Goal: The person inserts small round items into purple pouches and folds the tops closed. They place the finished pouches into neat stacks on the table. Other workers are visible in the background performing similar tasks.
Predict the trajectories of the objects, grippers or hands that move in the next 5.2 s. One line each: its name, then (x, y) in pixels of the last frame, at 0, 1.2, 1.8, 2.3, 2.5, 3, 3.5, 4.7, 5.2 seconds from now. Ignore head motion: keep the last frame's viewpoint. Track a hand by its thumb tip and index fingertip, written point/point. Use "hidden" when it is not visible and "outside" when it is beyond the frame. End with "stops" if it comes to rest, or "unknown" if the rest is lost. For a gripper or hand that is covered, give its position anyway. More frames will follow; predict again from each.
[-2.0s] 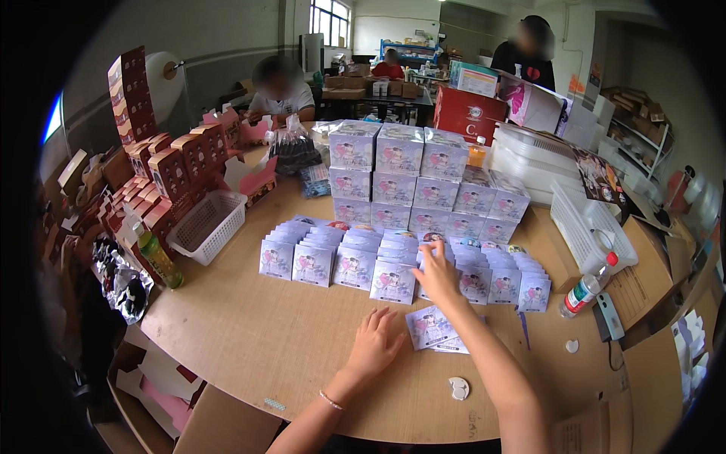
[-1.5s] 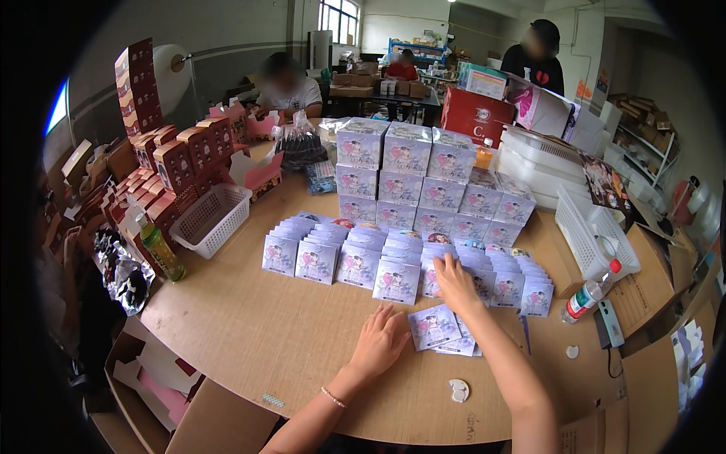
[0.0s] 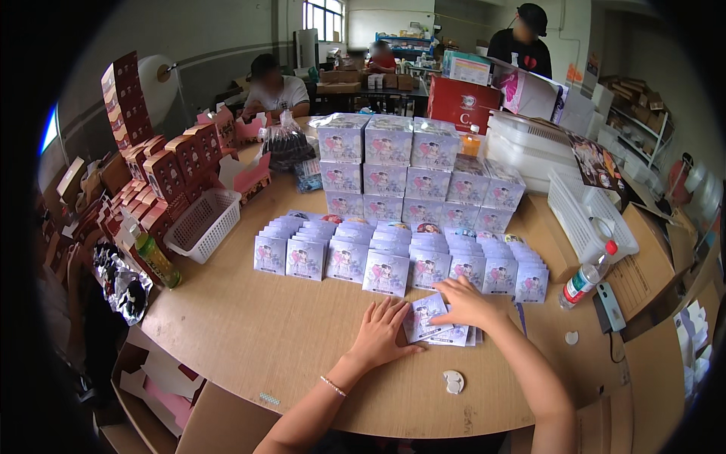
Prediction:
small white round cutter: (454, 382) (454, 356) (441, 358) (430, 362) (424, 363) (415, 380) hidden (465, 376) (465, 376)
purple printed pouch: (429, 317) (420, 365) (423, 365) (412, 357) (408, 359) (347, 318) (416, 316) (403, 324) (399, 326)
left hand: (419, 349)/(406, 302) (413, 361)/(420, 353) (418, 357)/(420, 353) (415, 356)/(412, 356) (414, 353)/(410, 354) (326, 302)/(333, 307) (391, 293)/(404, 293) (404, 341)/(388, 293) (406, 343)/(382, 290)
right hand: (435, 316)/(439, 287) (452, 359)/(455, 351) (436, 363)/(438, 354) (427, 365)/(432, 361) (421, 368)/(428, 366) (421, 379)/(424, 372) (438, 353)/(449, 343) (432, 329)/(433, 324) (438, 323)/(438, 317)

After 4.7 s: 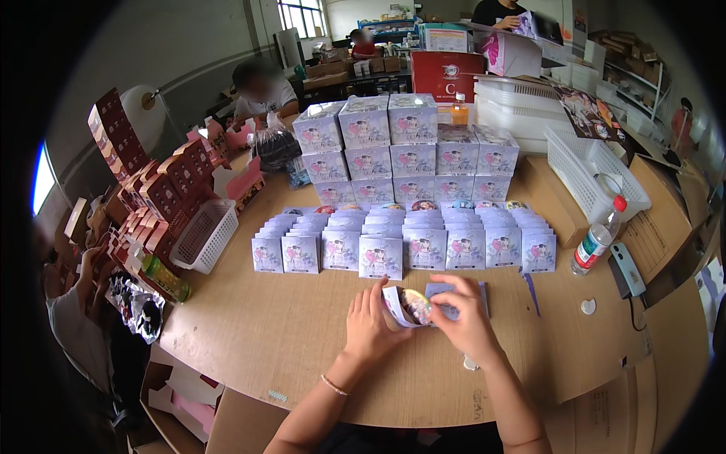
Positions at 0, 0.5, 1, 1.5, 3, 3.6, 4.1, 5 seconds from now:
small white round cutter: (471, 363) (471, 363) (471, 363) (471, 363) (471, 363) (470, 358) (465, 340) (444, 348)
purple printed pouch: (402, 309) (397, 311) (391, 306) (352, 282) (338, 258) stops
purple printed pouch: (445, 297) (445, 297) (445, 297) (445, 297) (442, 306) (414, 349) (432, 356) (427, 354)
yellow round character badge: (416, 306) (414, 300) (400, 310) hidden hidden hidden hidden hidden
left hand: (408, 326)/(384, 278) (410, 328)/(377, 275) (415, 320)/(370, 275) (378, 292)/(329, 263) (405, 300)/(379, 269) (419, 339)/(420, 329) (426, 341)/(431, 334) (425, 341)/(427, 342)
right hand: (431, 311)/(432, 306) (435, 304)/(435, 299) (415, 324)/(412, 310) (366, 290)/(367, 281) (457, 316)/(459, 277) (472, 346)/(483, 336) (461, 341)/(467, 332) (442, 351)/(448, 345)

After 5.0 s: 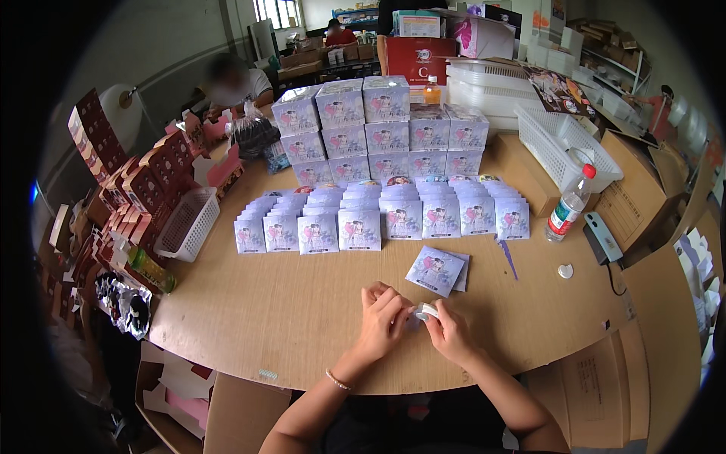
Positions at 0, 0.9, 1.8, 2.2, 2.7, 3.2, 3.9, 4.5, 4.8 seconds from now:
small white round cutter: (425, 311) (470, 324) stops
purple printed pouch: (408, 314) (331, 263) (380, 273) (376, 262) (365, 263) (364, 256) (417, 210) (475, 224) (475, 223)
left hand: (406, 308)/(408, 308) (302, 246)/(311, 253) (405, 286)/(370, 246) (400, 280)/(363, 242) (395, 274)/(349, 239) (399, 275)/(352, 240) (423, 291)/(369, 245) (424, 295)/(402, 256) (427, 297)/(407, 262)
right hand: (424, 318)/(429, 311) (471, 326)/(479, 320) (400, 274)/(397, 267) (393, 263)/(397, 261) (394, 249)/(398, 247) (376, 257)/(381, 254) (452, 231)/(450, 227) (481, 234)/(480, 209) (476, 237)/(476, 208)

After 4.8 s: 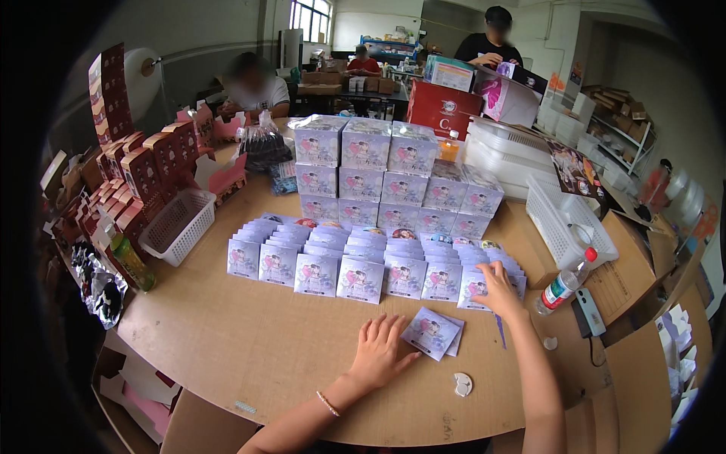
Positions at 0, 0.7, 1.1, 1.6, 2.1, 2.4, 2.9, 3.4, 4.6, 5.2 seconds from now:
small white round cutter: (463, 385) (463, 385) (463, 379) (424, 356) (417, 366) (417, 370) (405, 375) (479, 374) (486, 374) (486, 374)
purple printed pouch: (430, 334) (418, 349) (408, 371) (403, 365) (400, 363) (398, 364) (383, 353) (371, 309) (366, 325) (361, 318)
dark red round character badge: hidden hidden hidden hidden hidden hidden hidden hidden (373, 323) (377, 305)
left hand: (416, 354)/(403, 318) (415, 338)/(414, 336) (409, 363)/(412, 358) (397, 363)/(400, 355) (397, 361)/(397, 358) (399, 363)/(396, 362) (375, 331)/(372, 337) (343, 279)/(353, 289) (386, 334)/(355, 291) (385, 328)/(343, 284)
right hand: (470, 300)/(475, 273) (426, 351)/(433, 344) (460, 382)/(473, 370) (424, 356)/(421, 351) (412, 364)/(417, 360) (408, 368)/(417, 366) (401, 376)/(410, 369) (474, 372)/(482, 371) (380, 327)/(383, 323) (396, 300)/(393, 295)

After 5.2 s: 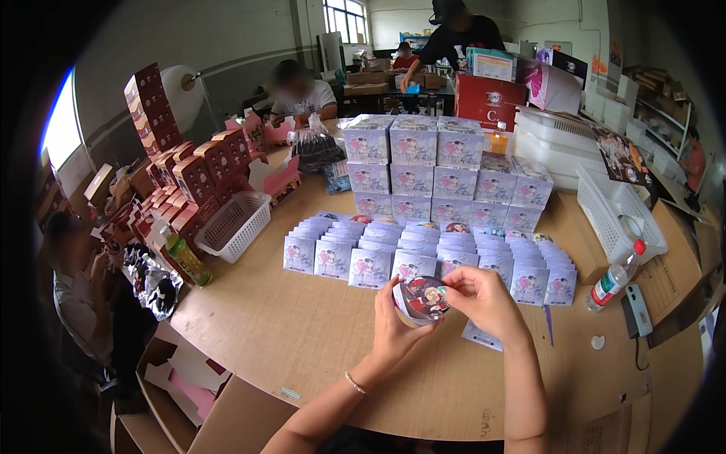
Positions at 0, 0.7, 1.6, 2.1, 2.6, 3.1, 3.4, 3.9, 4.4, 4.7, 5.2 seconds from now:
small white round cutter: (529, 371) (529, 371) (529, 371) (529, 371) (529, 371) (529, 371) (529, 371) (526, 369) (471, 338) stops
purple printed pouch: (411, 310) (410, 305) (448, 274) (452, 278) stops
purple printed pouch: (481, 335) (481, 335) (481, 335) (481, 335) (481, 335) (472, 350) (443, 360) (451, 358) (452, 344) stops
left hand: (435, 321)/(395, 277) (433, 317)/(391, 280) (454, 335)/(416, 283) (443, 331)/(426, 291) (440, 330)/(430, 300) (455, 337)/(457, 322) (445, 346)/(452, 338) (445, 352)/(446, 347) (444, 341)/(448, 335) stops
right hand: (444, 292)/(442, 287) (433, 297)/(434, 288) (465, 274)/(466, 269) (456, 277)/(463, 260) (462, 273)/(467, 255) (482, 335)/(488, 330) (457, 367)/(462, 362) (518, 366)/(531, 364) (470, 338)/(469, 333) stops

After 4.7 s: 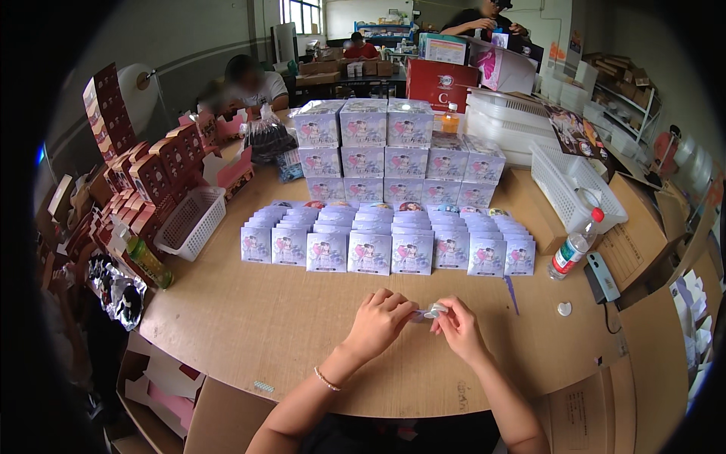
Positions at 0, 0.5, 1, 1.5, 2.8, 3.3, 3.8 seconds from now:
small white round cutter: (434, 311) (438, 308) (430, 311) (422, 324) hidden (472, 319) (472, 319)
purple printed pouch: (415, 316) (416, 315) (414, 313) (344, 256) (417, 310) (407, 297) (407, 302)
blue round character badge: hidden hidden hidden hidden hidden (442, 274) (417, 304)
left hand: (409, 316)/(413, 308) (409, 314)/(413, 307) (411, 307)/(413, 306) (315, 240)/(327, 248) (415, 330)/(413, 280) (413, 317)/(393, 268) (414, 320)/(395, 271)
right hand: (436, 313)/(435, 308) (439, 312)/(435, 306) (430, 314)/(430, 309) (419, 329)/(417, 324) (427, 316)/(428, 314) (453, 282)/(448, 285) (421, 306)/(421, 298)

